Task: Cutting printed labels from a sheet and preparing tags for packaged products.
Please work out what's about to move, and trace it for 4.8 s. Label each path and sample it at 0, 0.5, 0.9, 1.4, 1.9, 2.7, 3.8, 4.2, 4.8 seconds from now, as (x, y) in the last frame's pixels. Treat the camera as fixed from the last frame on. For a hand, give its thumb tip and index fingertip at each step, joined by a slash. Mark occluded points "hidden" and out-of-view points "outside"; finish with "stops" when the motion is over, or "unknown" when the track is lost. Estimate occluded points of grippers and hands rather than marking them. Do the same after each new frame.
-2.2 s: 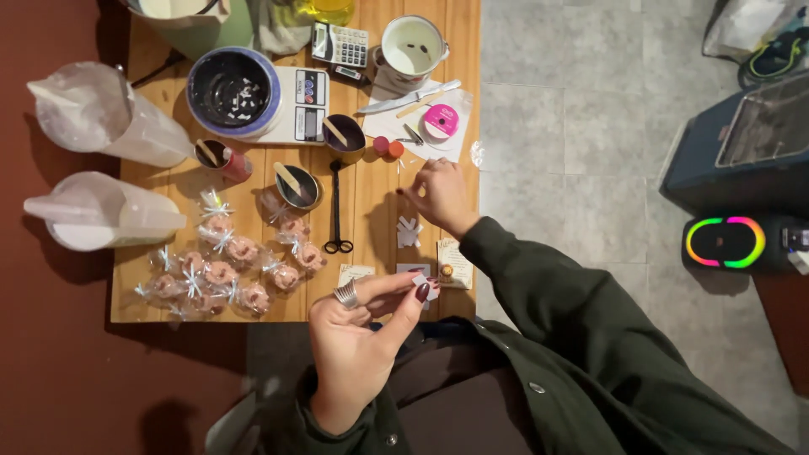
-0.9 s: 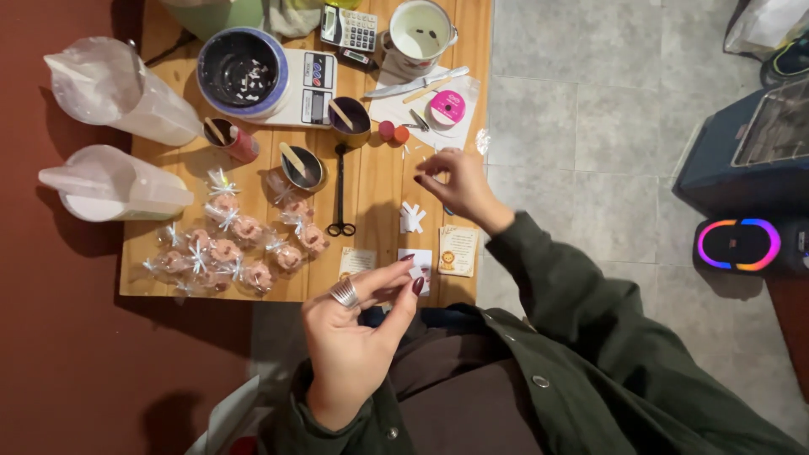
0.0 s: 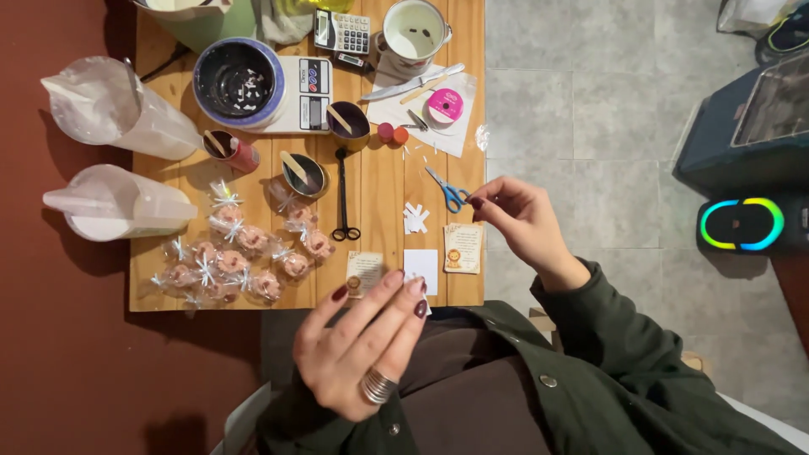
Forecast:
small piece of double-sided tape: (422, 289) (418, 278) (453, 288) (462, 298) (458, 297) stops
left hand: (412, 311)/(413, 307) (415, 295)/(409, 284) (436, 303)/(438, 286) (442, 306)/(447, 294) stops
right hand: (479, 204)/(474, 201) (472, 240)/(481, 232) (469, 283)/(481, 275) (467, 299)/(479, 293) (465, 299)/(472, 295) (462, 297)/(469, 293) stops

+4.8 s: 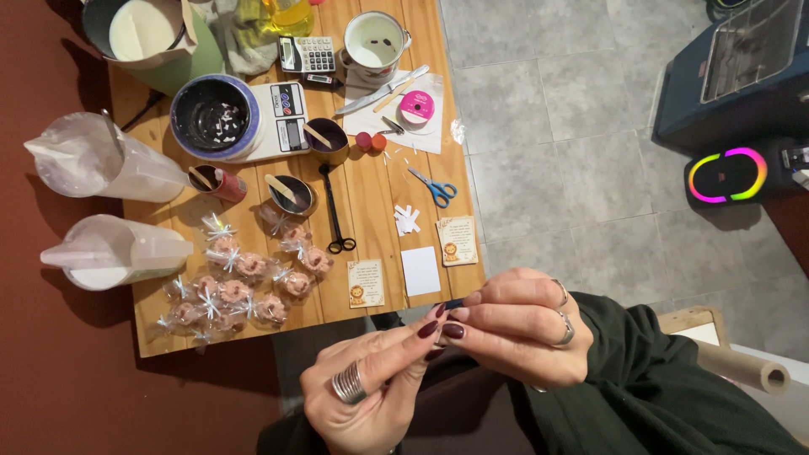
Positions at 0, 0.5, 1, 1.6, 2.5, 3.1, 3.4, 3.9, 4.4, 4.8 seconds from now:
small piece of double-sided tape: (440, 330) (438, 330) (438, 330) (437, 331) (435, 333) (434, 335) (434, 337) (432, 331) (418, 321) (360, 316)
left hand: (432, 336)/(428, 328) (429, 337)/(426, 329) (429, 337)/(426, 330) (431, 338)/(427, 330) (427, 339)/(423, 331) (425, 341)/(423, 334) (426, 340)/(421, 329) (421, 347)/(421, 323) (393, 321)/(394, 311) (336, 316)/(345, 313)
right hand: (442, 324)/(454, 322) (443, 323)/(453, 319) (442, 324)/(452, 320) (441, 325)/(450, 322) (441, 323)/(449, 320) (442, 324)/(448, 321) (439, 321)/(450, 319) (451, 326)/(454, 321) (463, 331)/(456, 327) (424, 241)/(424, 237)

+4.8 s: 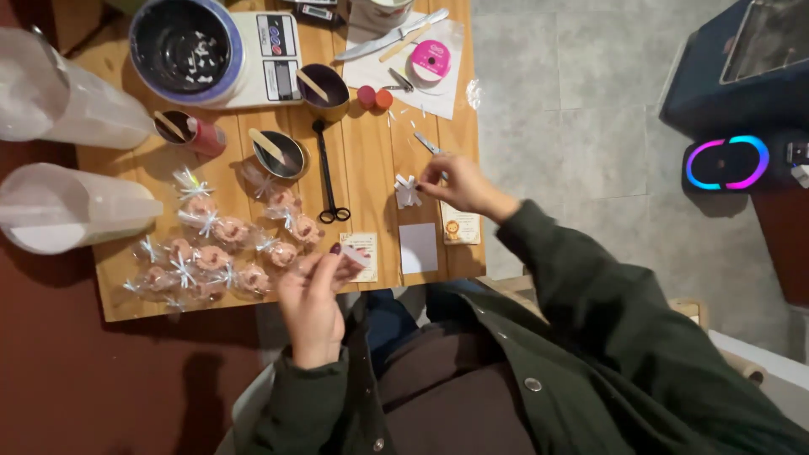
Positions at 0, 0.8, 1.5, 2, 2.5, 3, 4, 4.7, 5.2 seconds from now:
small piece of double-sided tape: (355, 255) (391, 272) (410, 254) (411, 254) (413, 251) hidden hidden hidden hidden
printed lion label with white back: (418, 248) (418, 248) (418, 248) (418, 248) (418, 248) (418, 248) (418, 248) (394, 237) (436, 218)
left hand: (330, 253)/(339, 251) (386, 261)/(403, 266) (395, 278)/(401, 254) (399, 285)/(403, 251) (400, 285)/(404, 251) (398, 285)/(405, 250) (402, 285)/(404, 247) (395, 256)/(386, 228) (411, 233)/(408, 217)
right hand: (427, 184)/(428, 179) (408, 263)/(401, 254) (423, 249)/(425, 255) (421, 248)/(426, 252) (416, 249)/(432, 246) (426, 244)/(445, 249) (437, 240)/(430, 237) (413, 243)/(406, 241) (450, 222)/(450, 222)

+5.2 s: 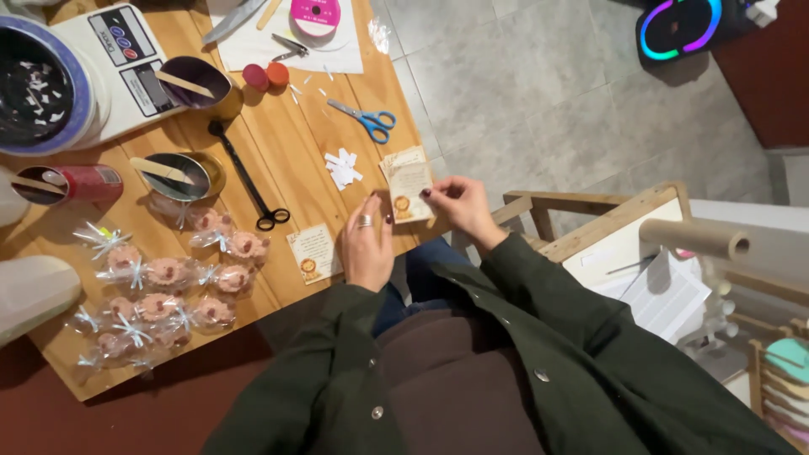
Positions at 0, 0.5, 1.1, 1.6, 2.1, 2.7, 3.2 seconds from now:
stack of printed lion labels: (402, 164) (415, 193) (347, 238) (392, 224) (408, 202) (417, 190) (405, 192)
printed lion label with white back: (313, 253) (313, 253) (313, 253) (313, 253) (313, 253) (307, 247) (292, 258)
left hand: (386, 220)/(378, 204) (410, 229)/(381, 195) (300, 201)/(373, 158) (376, 214)/(369, 179) (409, 241)/(402, 205) (364, 257)/(330, 236) (308, 284)/(297, 272)
right hand: (426, 195)/(426, 194) (433, 196)/(432, 195) (485, 176)/(472, 174) (427, 211)/(415, 197) (412, 269)/(372, 203) (432, 180)/(433, 181) (435, 172)/(441, 160)

